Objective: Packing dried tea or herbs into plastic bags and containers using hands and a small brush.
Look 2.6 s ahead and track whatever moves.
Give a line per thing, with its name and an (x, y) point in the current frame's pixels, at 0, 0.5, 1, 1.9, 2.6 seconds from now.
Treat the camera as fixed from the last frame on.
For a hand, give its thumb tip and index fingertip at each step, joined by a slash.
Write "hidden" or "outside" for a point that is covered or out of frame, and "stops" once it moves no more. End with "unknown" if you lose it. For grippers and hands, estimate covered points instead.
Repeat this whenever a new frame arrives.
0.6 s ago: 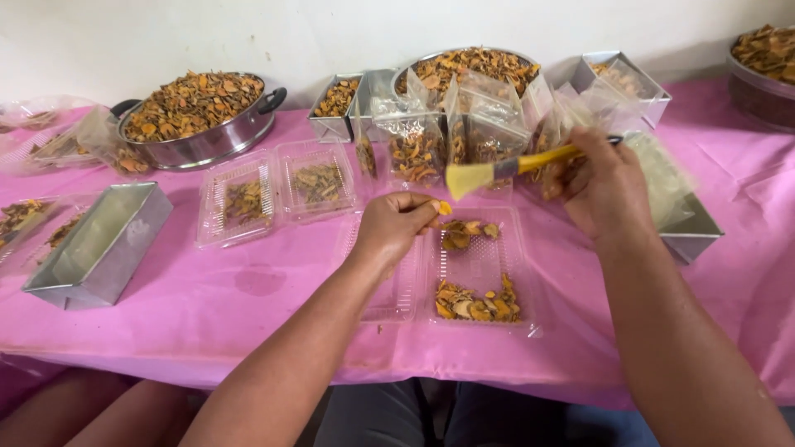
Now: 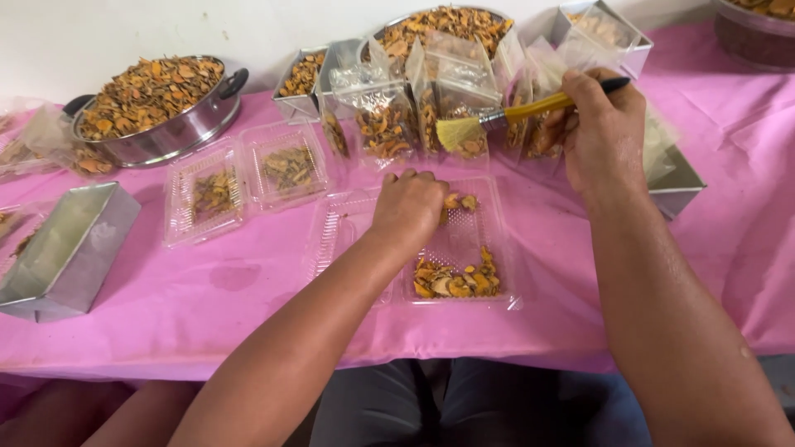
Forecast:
small brush with yellow handle: (532, 108) (526, 111) (521, 116) stops
left hand: (429, 215)/(436, 209) (440, 279)/(489, 288) (438, 223)/(441, 186) (432, 197)/(436, 190) (439, 276)/(452, 280)
right hand: (566, 75)/(568, 94) (558, 79)/(561, 100) (559, 79)/(561, 95) (543, 89)/(542, 96) (540, 91)/(540, 105)

